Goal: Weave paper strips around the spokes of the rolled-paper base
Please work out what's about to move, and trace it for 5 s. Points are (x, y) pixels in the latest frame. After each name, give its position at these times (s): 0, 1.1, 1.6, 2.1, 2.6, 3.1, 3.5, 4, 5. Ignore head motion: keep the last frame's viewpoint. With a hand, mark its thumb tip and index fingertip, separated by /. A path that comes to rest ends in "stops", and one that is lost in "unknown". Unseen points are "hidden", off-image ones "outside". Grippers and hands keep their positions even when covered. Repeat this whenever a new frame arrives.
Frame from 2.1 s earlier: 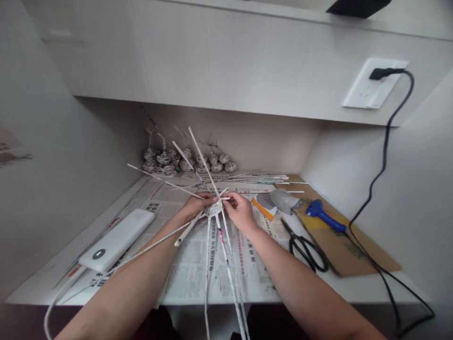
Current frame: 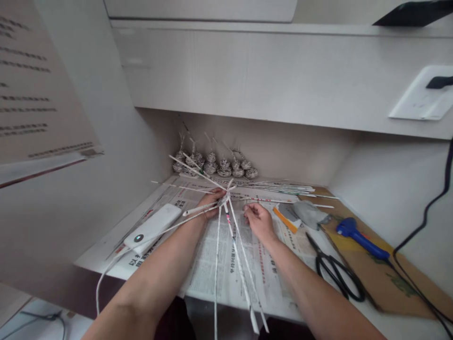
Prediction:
woven rolled-paper base with spokes: (224, 200) (223, 204) (225, 211) (231, 221) (231, 223) (232, 224) (232, 225) (232, 225) (228, 218)
blue hot glue gun: (357, 236) (357, 236) (355, 233) (334, 236) (296, 229) (289, 234) (287, 234) (285, 233) (325, 231)
left hand: (229, 191)/(224, 193) (229, 199)/(227, 198) (233, 208)/(231, 204) (240, 215)/(238, 214) (240, 216)/(239, 216) (241, 218)/(240, 216) (241, 218)/(240, 217) (241, 219)/(239, 217) (235, 211)/(235, 211)
right hand: (245, 206)/(246, 212) (345, 240)/(341, 241) (367, 248)/(359, 230) (331, 251)/(330, 260) (292, 243)/(289, 247) (288, 248)/(293, 259) (286, 248)/(290, 263) (286, 247)/(291, 261) (322, 238)/(315, 244)

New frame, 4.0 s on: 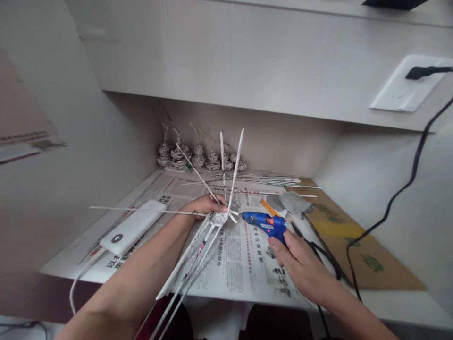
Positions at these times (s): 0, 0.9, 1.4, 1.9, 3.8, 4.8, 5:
woven rolled-paper base with spokes: (219, 218) (216, 211) (213, 205) (211, 200) (211, 211) (212, 207) (212, 206)
blue hot glue gun: (269, 225) (307, 219) (344, 226) (340, 230) (350, 240) stops
long rolled-paper strip: hidden hidden hidden hidden (267, 171) (275, 187) (279, 189)
left hand: (229, 212)/(227, 210) (222, 203)/(222, 203) (219, 197)/(217, 197) (216, 192)/(215, 192) (221, 203)/(222, 205) unknown
right hand: (271, 237)/(276, 249) (305, 226)/(299, 231) (341, 233)/(341, 231) (340, 230)/(343, 234) (233, 199)/(231, 200) (247, 196)/(242, 191) (246, 196)/(241, 191)

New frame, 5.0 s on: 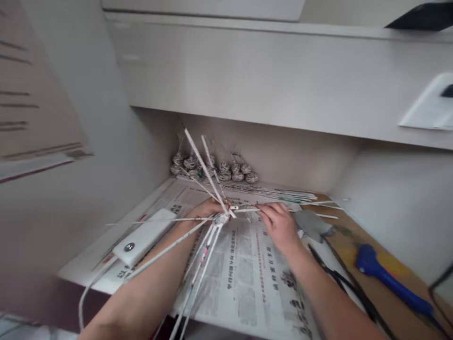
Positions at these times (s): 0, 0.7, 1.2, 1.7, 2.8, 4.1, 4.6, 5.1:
woven rolled-paper base with spokes: (222, 218) (223, 211) (222, 207) (222, 207) (225, 208) (225, 207) (225, 211) (222, 208)
long rolled-paper strip: (294, 205) (286, 210) (285, 209) (286, 209) (286, 211) (299, 217) (300, 224) (304, 205)
left hand: (229, 208)/(229, 207) (229, 200)/(230, 198) (229, 195)/(229, 193) (231, 194)/(229, 196) (235, 195)/(233, 196) (234, 193)/(232, 196) (235, 195)/(233, 195) (231, 194)/(227, 196)
right hand: (258, 210)/(253, 204) (246, 199)/(243, 197) (239, 193)/(236, 193) (240, 194)/(238, 192) (241, 197)/(238, 195) (242, 200)/(229, 200) (240, 195)/(235, 195) (251, 191)/(246, 191)

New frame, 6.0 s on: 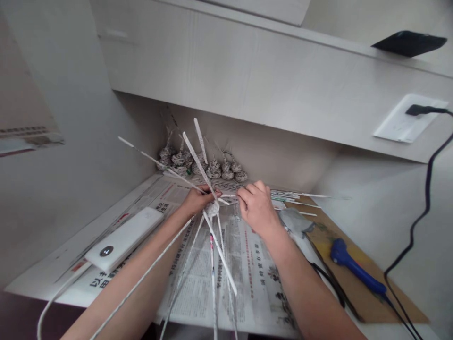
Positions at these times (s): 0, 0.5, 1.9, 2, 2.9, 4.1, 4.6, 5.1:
long rolled-paper strip: (289, 194) (286, 204) (291, 221) (292, 221) (290, 219) (291, 222) stops
left hand: (222, 195)/(218, 196) (222, 196)/(220, 195) (223, 198)/(222, 198) (223, 199)/(222, 198) (222, 198)/(219, 199) (225, 205)/(223, 205) stops
right hand: (239, 196)/(238, 200) (239, 197)/(235, 200) (237, 201)/(236, 200) (235, 201)/(235, 200) (237, 200)/(236, 200) (229, 205)/(231, 207) stops

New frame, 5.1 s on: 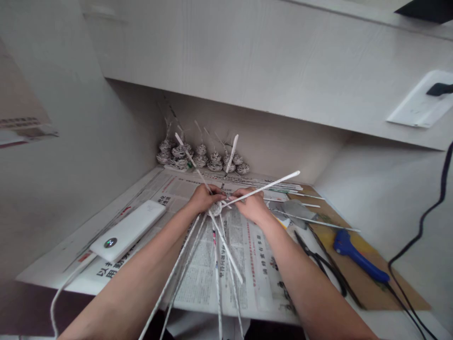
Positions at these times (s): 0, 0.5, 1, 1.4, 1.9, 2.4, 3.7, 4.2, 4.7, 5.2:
woven rolled-paper base with spokes: (216, 208) (216, 212) (214, 213) (205, 215) (206, 216) (205, 205) (205, 193) (218, 204) stops
long rolled-paper strip: (293, 216) (295, 218) (294, 221) (292, 223) (292, 222) (303, 210) (292, 189) (287, 212) stops
left hand: (225, 197)/(224, 197) (226, 202)/(224, 201) (224, 204)/(220, 204) (217, 206)/(212, 205) (219, 208)/(212, 207) (216, 197)/(210, 197) (213, 182)/(211, 179) (227, 193)/(224, 195) (228, 191)/(222, 194) (230, 191)/(221, 197)
right hand: (231, 197)/(232, 199) (232, 201)/(232, 204) (234, 200)/(236, 203) (247, 192)/(245, 193) (227, 185)/(223, 185) (248, 198)/(244, 201) (242, 182)/(236, 181) (236, 193)/(232, 192) (233, 192)/(228, 188) (233, 192)/(228, 190)

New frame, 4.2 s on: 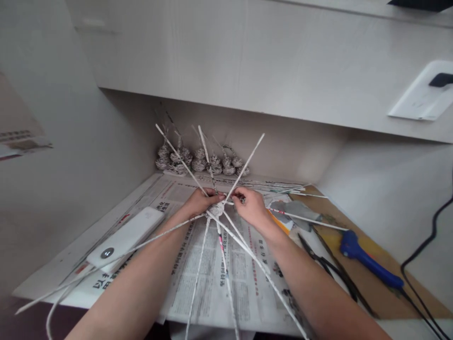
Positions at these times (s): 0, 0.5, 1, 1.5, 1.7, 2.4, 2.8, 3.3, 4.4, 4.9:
right hand: (235, 197)/(231, 196) (232, 195)/(226, 191) (232, 196)/(227, 193) (232, 195)/(226, 194) (232, 195)/(226, 195) (232, 194)/(226, 196) (233, 196)/(225, 198) (232, 198)/(222, 199) (232, 193)/(228, 192) (235, 192)/(227, 188)

